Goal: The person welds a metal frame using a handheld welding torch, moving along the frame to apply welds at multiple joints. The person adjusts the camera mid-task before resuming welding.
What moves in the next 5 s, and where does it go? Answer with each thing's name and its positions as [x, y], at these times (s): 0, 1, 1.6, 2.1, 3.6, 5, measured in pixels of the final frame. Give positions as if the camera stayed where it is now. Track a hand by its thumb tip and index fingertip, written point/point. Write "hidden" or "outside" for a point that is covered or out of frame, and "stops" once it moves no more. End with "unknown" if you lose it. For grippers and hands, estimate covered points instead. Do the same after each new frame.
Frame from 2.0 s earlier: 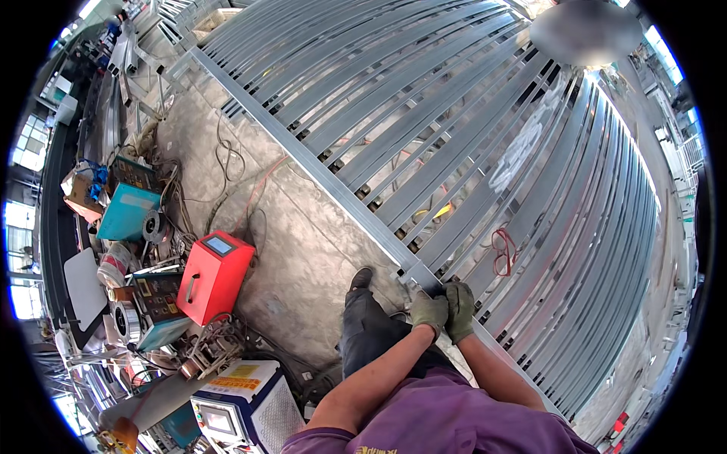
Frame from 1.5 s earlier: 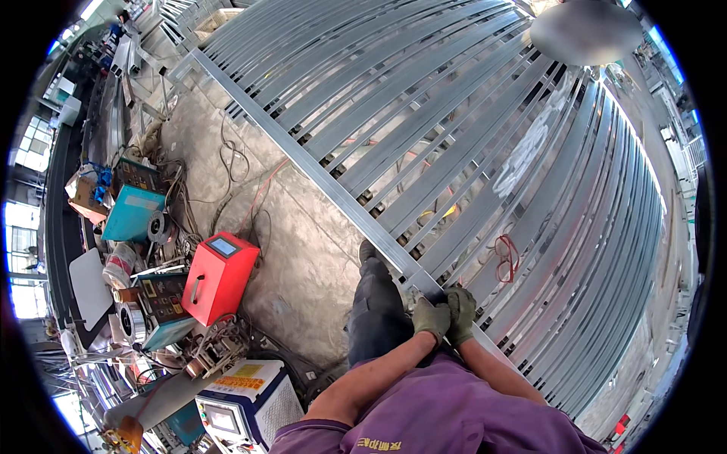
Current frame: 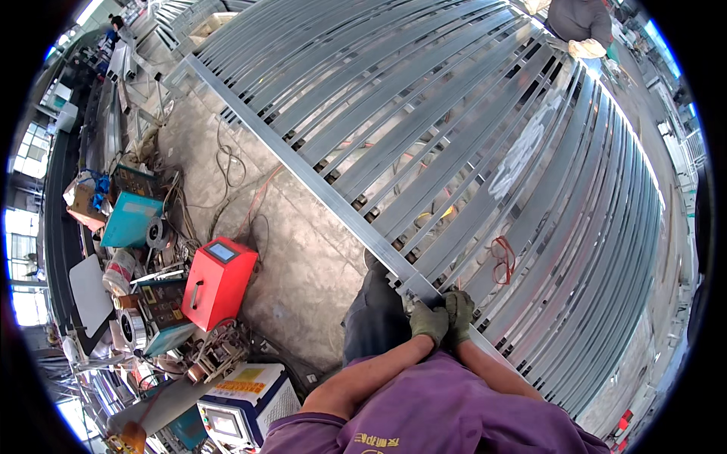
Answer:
left hand: [439, 309]/[413, 294] [430, 300]/[422, 295] [426, 298]/[423, 299] [425, 303]/[424, 305] [391, 240]/[377, 219] [371, 209]/[362, 186]
right hand: [445, 300]/[445, 298] [440, 296]/[440, 293] [427, 326]/[434, 306] [423, 322]/[429, 309] [424, 318]/[432, 310] [428, 329]/[434, 321]

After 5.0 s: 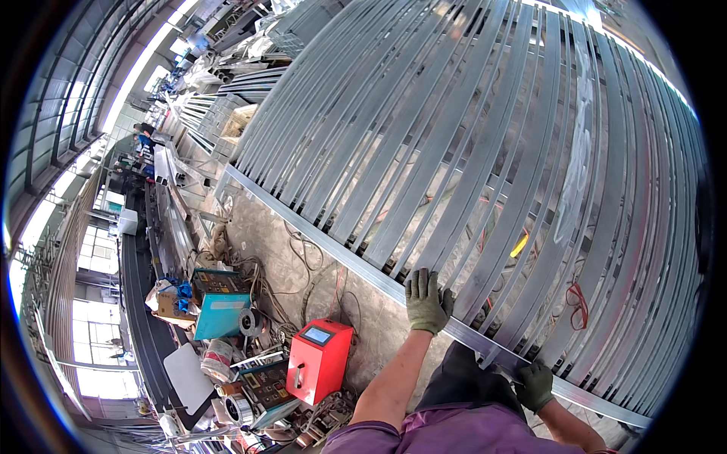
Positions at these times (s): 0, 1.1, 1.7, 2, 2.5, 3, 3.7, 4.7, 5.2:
small dark metal plate: [511, 365] [489, 400] [487, 397] [478, 431] hidden hidden hidden hidden hidden
red-framed safety glasses: [577, 306] [577, 306] [577, 306] [577, 306] [577, 306] [577, 306] [577, 306] [497, 363] [447, 387]
left hand: [448, 291]/[434, 272] [441, 290]/[428, 270] [440, 278]/[428, 262] [445, 274]/[429, 252] [473, 278]/[459, 252] [430, 278]/[420, 256] [390, 343]/[382, 335] [379, 373]/[375, 365] [443, 378]/[443, 370]
right hand: [516, 383]/[521, 376] [482, 407]/[488, 402] [480, 401]/[479, 399] [470, 432]/[467, 429] outside [452, 450]/[449, 446] [516, 413]/[519, 411] [571, 313]/[572, 311] [461, 383]/[463, 379]

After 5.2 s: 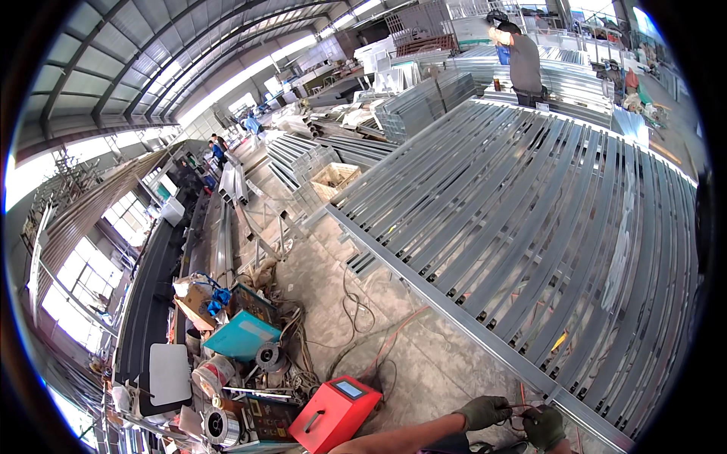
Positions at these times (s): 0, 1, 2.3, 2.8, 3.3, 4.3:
red-framed safety glasses: [519, 415] [536, 405] hidden hidden hidden hidden
left hand: [512, 412]/[508, 411] [508, 390]/[514, 386] unknown
right hand: [523, 421]/[524, 418] [566, 405]/[567, 403] unknown

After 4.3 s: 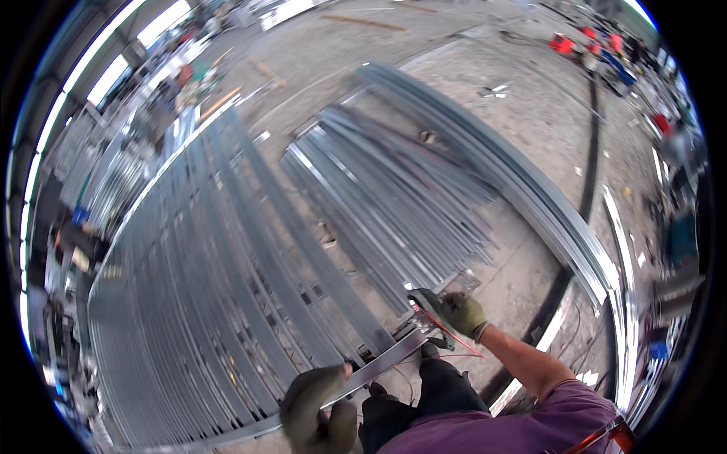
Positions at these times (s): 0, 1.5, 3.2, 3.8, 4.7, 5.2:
handheld welding torch: [427, 302] [439, 315] outside outside outside outside
left hand: [350, 393]/[340, 375] outside outside outside outside outside
right hand: [441, 304]/[445, 304] [450, 368]/[454, 367] outside outside outside outside

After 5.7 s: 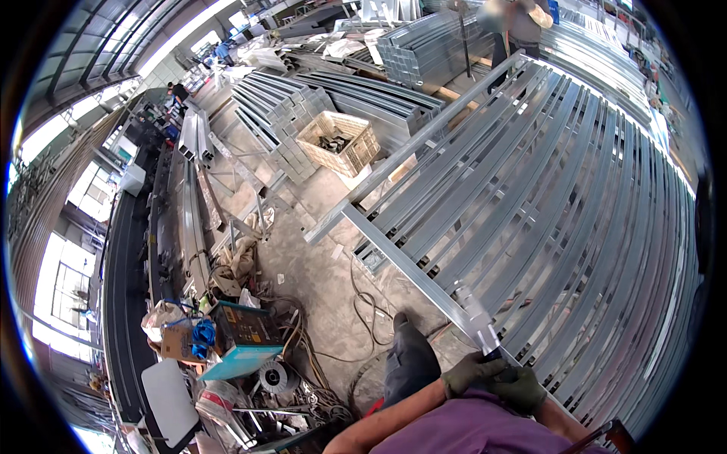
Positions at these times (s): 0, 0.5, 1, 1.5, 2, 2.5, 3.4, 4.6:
handheld welding torch: [483, 329] [458, 275] [417, 250] [433, 251] [432, 193] [446, 186] [478, 172] [399, 126]
left hand: [501, 365]/[505, 364] [459, 316]/[466, 316] [432, 306]/[439, 304] [441, 314]/[448, 311] [433, 224]/[427, 239] [405, 144]/[418, 158] [468, 186]/[464, 217] [423, 173]/[434, 182]
right hand: [492, 389]/[495, 387] [446, 335]/[449, 332] [423, 277]/[436, 253] [449, 274]/[453, 275] [425, 327]/[418, 340] [405, 265]/[396, 270] [349, 368]/[360, 361] [420, 263]/[435, 260]

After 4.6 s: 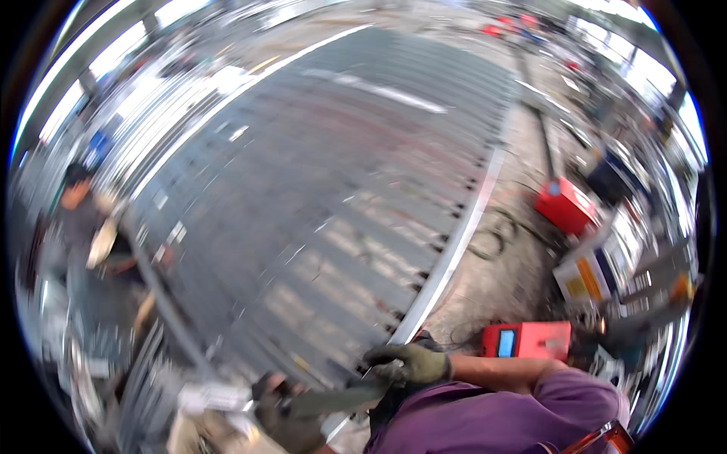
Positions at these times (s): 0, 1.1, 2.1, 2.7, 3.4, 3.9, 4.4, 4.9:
handheld welding torch: [222, 400] [296, 354] [324, 377] [323, 395] [320, 393] [322, 394] stops
left hand: [285, 380]/[293, 366] [356, 398]/[354, 398] [286, 400]/[267, 392] stops
right hand: [379, 374]/[368, 358] [314, 374]/[305, 371] [339, 387]/[331, 382] [333, 404]/[329, 400] [331, 402]/[325, 400] [334, 403]/[328, 401] stops

